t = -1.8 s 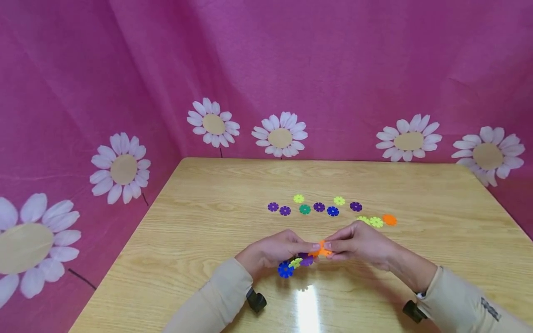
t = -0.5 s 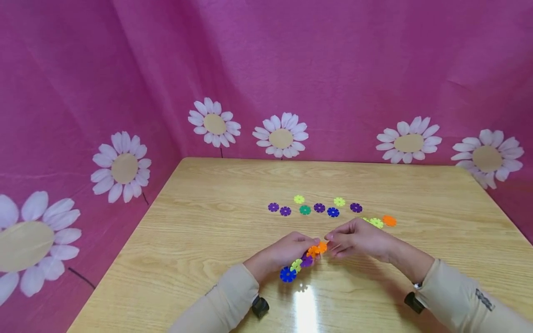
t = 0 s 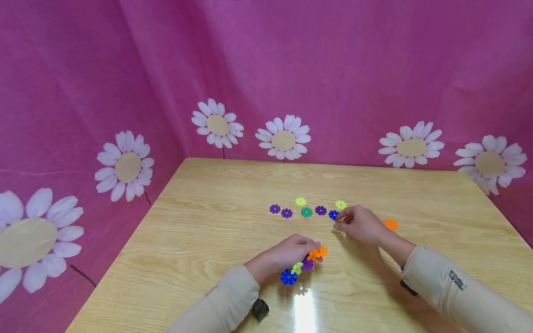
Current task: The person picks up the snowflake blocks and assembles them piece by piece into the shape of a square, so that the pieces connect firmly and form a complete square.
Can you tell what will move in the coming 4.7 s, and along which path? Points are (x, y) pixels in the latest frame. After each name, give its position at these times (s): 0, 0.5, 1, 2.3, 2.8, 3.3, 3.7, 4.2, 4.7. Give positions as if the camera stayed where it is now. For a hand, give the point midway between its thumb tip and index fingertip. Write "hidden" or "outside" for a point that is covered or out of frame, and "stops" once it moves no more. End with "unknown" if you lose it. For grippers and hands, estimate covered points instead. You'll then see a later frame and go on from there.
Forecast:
blue snowflake block: (334, 215) (334, 215) (335, 215) (330, 219) (328, 234) (329, 242) (330, 246) (329, 248) (325, 247)
right hand: (335, 221) (334, 213) (333, 214) (332, 216) (331, 229) (332, 237) (333, 242) (332, 248) (330, 249)

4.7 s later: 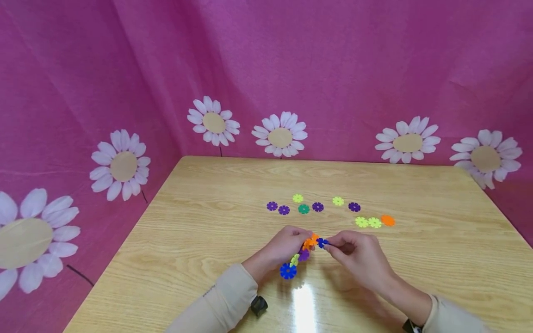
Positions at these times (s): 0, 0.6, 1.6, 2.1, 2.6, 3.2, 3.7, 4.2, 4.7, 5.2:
chain of multicolored snowflake blocks: (301, 256) (300, 253) (309, 265) stops
orange snowflake block: (313, 240) (311, 235) (307, 247) stops
yellow-green snowflake block: (361, 222) (361, 222) (361, 222) (361, 222) (361, 221) (360, 220) (360, 221) (357, 221) (346, 230) (338, 238)
right hand: (326, 245) (323, 240) (321, 240) (329, 237) (351, 229) (360, 220) (360, 221) (359, 220) (349, 227) (339, 232)

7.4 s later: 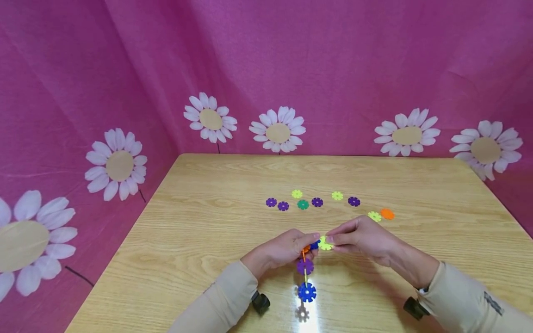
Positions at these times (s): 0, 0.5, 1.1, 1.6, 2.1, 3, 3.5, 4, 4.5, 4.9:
chain of multicolored snowflake blocks: (306, 266) (315, 260) (307, 262) (306, 262) (306, 263) stops
purple snowflake block: (354, 202) (354, 202) (354, 202) (354, 202) (354, 202) (355, 199) (355, 200) (354, 199) (346, 205) (340, 215)
left hand: (318, 245) (325, 235) (329, 234) (327, 238) (326, 239) (323, 244) stops
right hand: (328, 234) (329, 225) (328, 227) (337, 223) (346, 218) (354, 200) (355, 200) (354, 199) (348, 203) (343, 212)

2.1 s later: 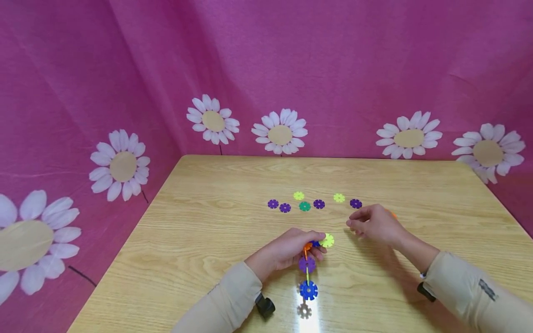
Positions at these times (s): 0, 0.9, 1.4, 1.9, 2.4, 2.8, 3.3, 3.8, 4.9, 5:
purple snowflake block: (356, 203) (356, 201) (357, 202) (356, 201) (348, 207) (342, 217) (339, 225) (337, 229) (333, 237) (333, 237)
right hand: (347, 220) (356, 202) (357, 202) (355, 201) (350, 205) (345, 214) (341, 222) (340, 226) (335, 234) (335, 234)

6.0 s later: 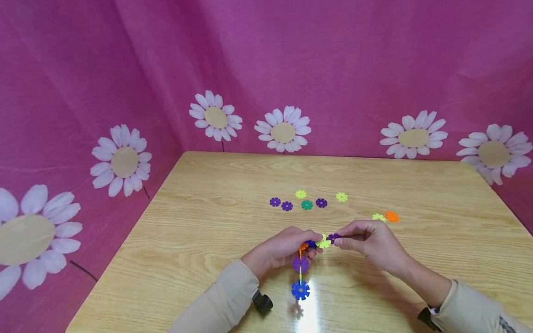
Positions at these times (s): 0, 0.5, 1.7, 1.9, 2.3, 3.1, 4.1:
yellow-green snowflake block: (379, 217) (379, 217) (379, 218) (379, 218) (378, 218) (375, 219) (357, 232)
right hand: (336, 237) (335, 237) (374, 220) (377, 219) (377, 219) (375, 218) (358, 226)

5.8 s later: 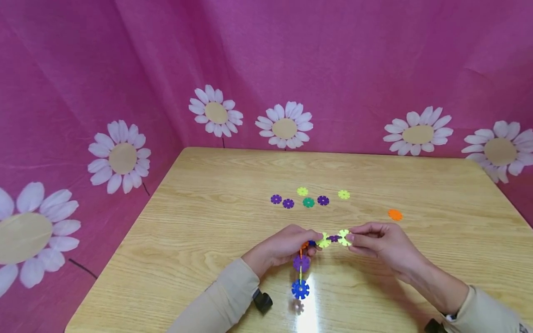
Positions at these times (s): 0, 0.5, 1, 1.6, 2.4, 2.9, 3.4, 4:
chain of multicolored snowflake blocks: (301, 264) (312, 266) (318, 275) (310, 282) (304, 280) (303, 279) stops
orange snowflake block: (304, 246) (307, 246) (307, 261) (299, 270) (292, 268) stops
blue snowflake block: (312, 244) (318, 243) (316, 255) (308, 262) (302, 259) stops
yellow-green snowflake block: (324, 240) (329, 240) (326, 247) (318, 255) (311, 253) (308, 252) stops
purple snowflake block: (334, 239) (338, 235) (334, 241) (325, 247) (317, 244) (315, 243) stops
yellow-green snowflake block: (344, 238) (348, 233) (342, 235) (334, 243) (325, 239) (323, 238) stops
orange snowflake block: (396, 215) (396, 215) (396, 215) (396, 215) (396, 215) (394, 214) (392, 214) (381, 219)
left hand: (320, 242) (328, 237) (333, 245) (337, 244) (327, 242) (325, 241) stops
right hand: (348, 233) (349, 225) (342, 227) (334, 230) (391, 210) (393, 214) (391, 211) (381, 216)

